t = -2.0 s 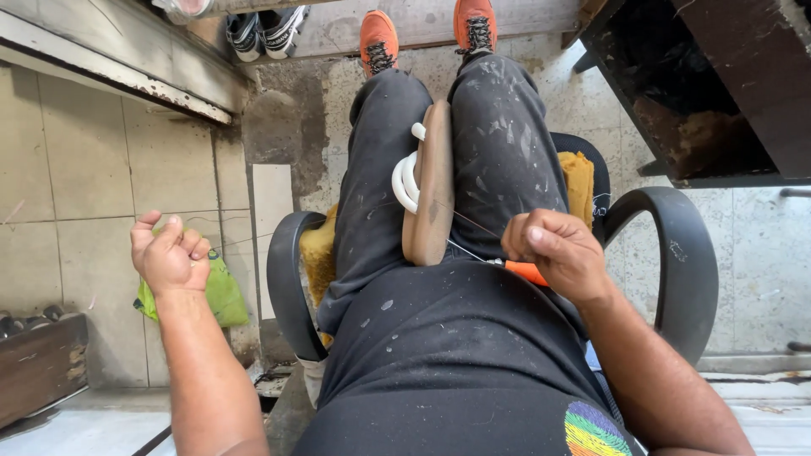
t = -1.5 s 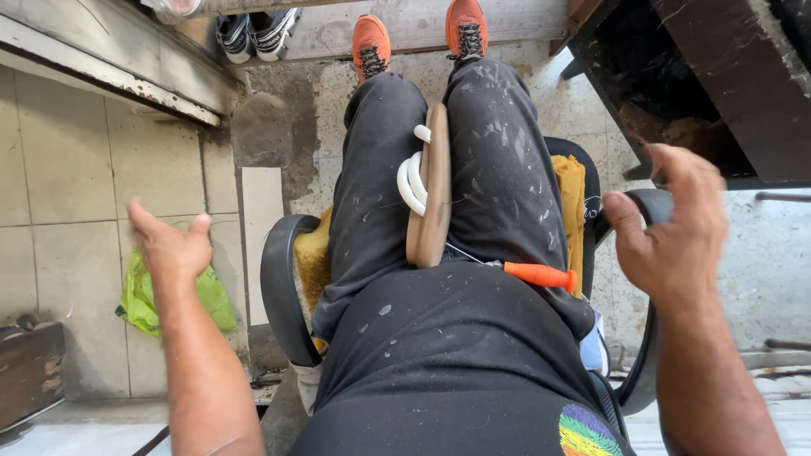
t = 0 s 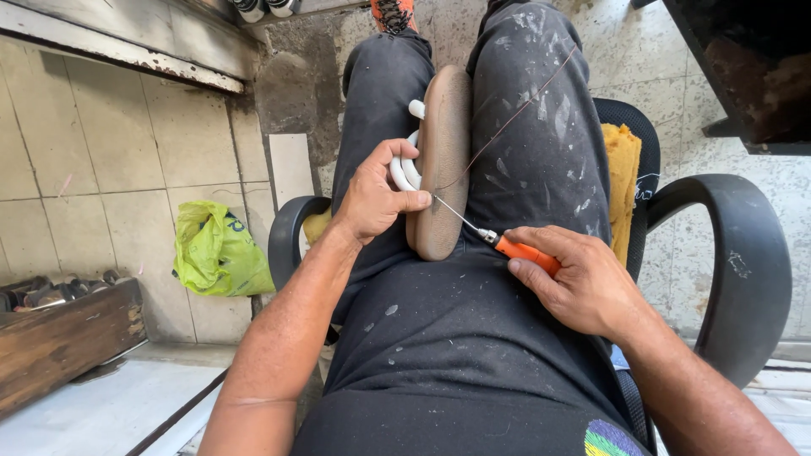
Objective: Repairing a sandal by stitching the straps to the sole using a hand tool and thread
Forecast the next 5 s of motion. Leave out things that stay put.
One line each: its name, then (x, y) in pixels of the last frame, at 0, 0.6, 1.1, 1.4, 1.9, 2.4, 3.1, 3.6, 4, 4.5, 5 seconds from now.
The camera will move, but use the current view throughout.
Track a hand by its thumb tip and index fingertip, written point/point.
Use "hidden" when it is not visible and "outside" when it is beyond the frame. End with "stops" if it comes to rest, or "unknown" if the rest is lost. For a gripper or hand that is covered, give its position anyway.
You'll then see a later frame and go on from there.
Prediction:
brown sandal with white straps: (440, 165) (437, 163) (437, 157) (425, 150) (417, 152) (422, 154) (423, 151) (487, 173) (483, 171) (455, 181) (437, 184)
orange-handled stitching awl: (520, 251) (499, 218) (495, 207) (480, 203) (460, 196) (410, 186) (417, 193) (456, 233) (440, 241) (417, 245) (438, 250)
thin brown thread: (513, 117) (513, 117) (513, 117) (513, 117) (513, 117) (513, 117) (513, 117) (400, 193) (421, 205) (350, 201) (318, 209)
left hand: (429, 200)/(414, 157) (429, 214)/(420, 153) (411, 211)/(401, 143) (406, 205)/(409, 143) (400, 206)/(406, 150) (407, 205)/(407, 147) (423, 224)/(406, 142) (363, 197)/(372, 197) (399, 210)/(403, 213) (453, 227)/(456, 184) (477, 271)/(419, 227)
right hand: (512, 261)/(503, 233) (522, 218)/(513, 206) (562, 235)/(538, 205) (555, 241)/(527, 208) (542, 233)/(512, 200) (504, 222)/(476, 194) (498, 201)/(498, 193) (534, 206)/(529, 204) (525, 206)/(520, 201) (509, 204)/(503, 198) (486, 228)/(515, 218)

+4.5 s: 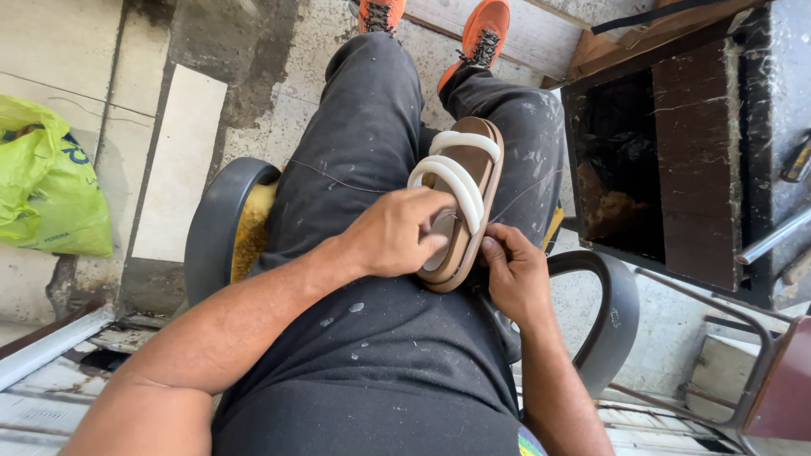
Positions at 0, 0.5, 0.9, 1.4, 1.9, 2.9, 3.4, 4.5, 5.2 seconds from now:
brown sandal with white straps: (463, 203) (457, 201) (448, 194) (430, 195) (434, 193) (437, 193) (435, 204) (435, 204) (424, 190)
orange-handled stitching awl: (492, 253) (491, 264) (532, 305) (514, 317) (557, 362) (557, 362) (557, 362) (557, 362) (556, 322)
thin brown thread: (348, 185) (340, 184) (512, 211) (512, 211) (489, 214) (523, 195) (478, 230) (507, 198) (507, 198)
left hand: (442, 242)/(461, 206) (466, 288)/(420, 234) (439, 261)/(419, 219) (428, 245)/(408, 196) (430, 244)/(406, 190) (433, 246)/(416, 200) (373, 201)/(362, 193) (175, 139)/(88, 69) (405, 215)/(398, 161)
right hand: (486, 237)/(481, 230) (454, 251)/(475, 249) (471, 286)/(506, 301) (480, 272)/(485, 250) (477, 250)/(491, 252) (463, 219)/(468, 185) (574, 343)/(560, 354) (583, 266)/(641, 243) (504, 324)/(497, 294)

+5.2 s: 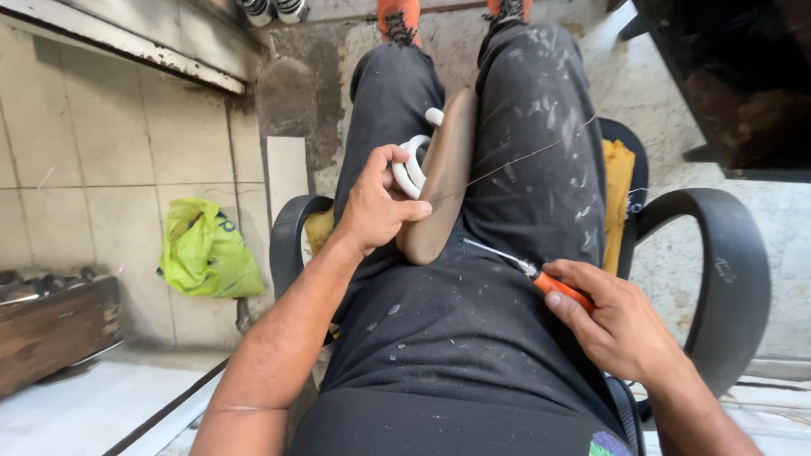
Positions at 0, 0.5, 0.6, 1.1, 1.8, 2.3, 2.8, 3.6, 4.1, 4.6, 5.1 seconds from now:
brown sandal with white straps: (438, 177) (439, 174) (439, 174) (440, 173) (459, 169) (454, 160) (451, 157) (449, 155) (447, 155) (453, 159) (492, 193)
orange-handled stitching awl: (553, 285) (514, 246) (514, 245) (492, 227) (508, 221) (465, 181) (453, 174) (446, 172) (444, 174) (421, 173) (407, 213)
left hand: (424, 208)/(406, 158) (422, 210)/(406, 162) (422, 210)/(405, 161) (423, 210)/(406, 162) (446, 217)/(424, 149) (442, 210)/(436, 144) (438, 209)/(437, 142) (434, 209)/(438, 142) (432, 209)/(436, 142) (449, 212)/(428, 147) (466, 221)/(441, 157)
right hand: (551, 296)/(543, 265) (506, 264)/(500, 233) (505, 262)/(500, 231) (508, 255)/(496, 234) (554, 265)/(546, 230) (550, 257)/(534, 222) (542, 250)/(522, 215) (514, 240)/(485, 210) (507, 238)/(489, 214) (494, 227)/(500, 218) (569, 217)/(560, 224)

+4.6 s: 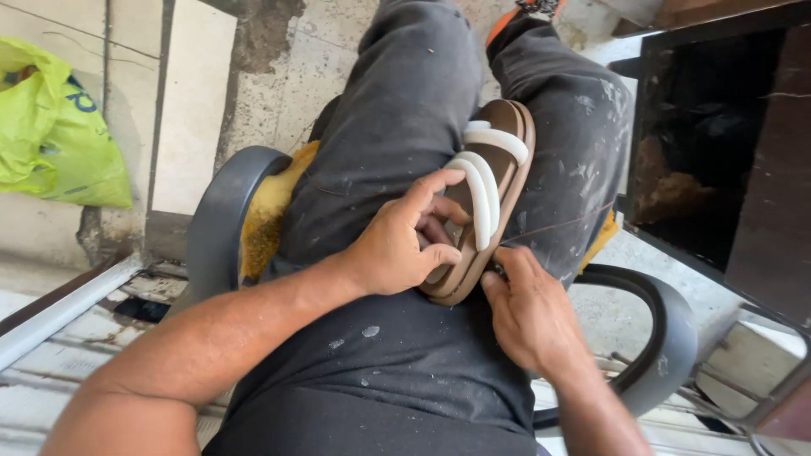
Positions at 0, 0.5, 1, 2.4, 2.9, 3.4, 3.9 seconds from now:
brown sandal with white straps: (484, 200) (505, 245) (485, 243) (485, 241) (480, 238) stops
orange-handled stitching awl: (502, 270) (515, 303) (528, 338) (529, 330) (526, 317) (524, 327) (521, 336)
thin brown thread: (555, 225) (555, 225) (555, 225) (354, 191) stops
left hand: (456, 254)/(458, 171) (481, 281)/(496, 219) (499, 342)/(492, 262) (492, 311)/(490, 258) (491, 308)/(484, 256) (484, 311)/(479, 260) (478, 305)/(485, 249)
right hand: (489, 276)/(494, 265) (552, 279)/(539, 279) (521, 296)/(512, 284) (527, 286)/(513, 294) (515, 275)/(511, 288) (513, 287)/(505, 296) (518, 295)/(498, 276)

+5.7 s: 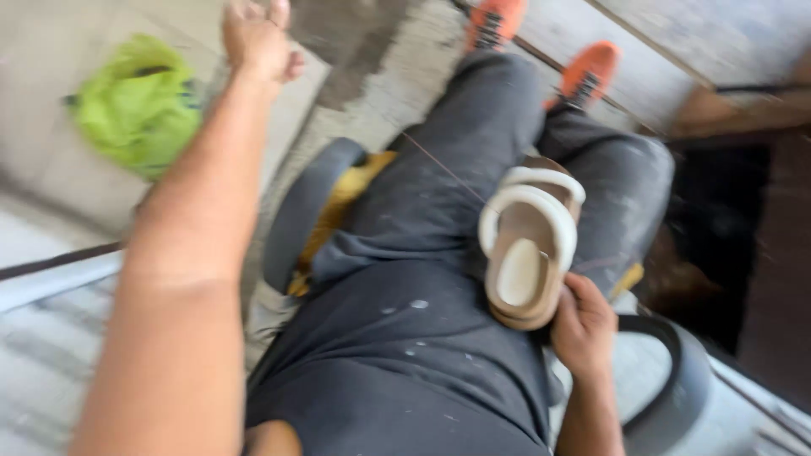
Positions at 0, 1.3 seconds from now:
left hand: outside/(261, 11) (368, 176)/(369, 116)

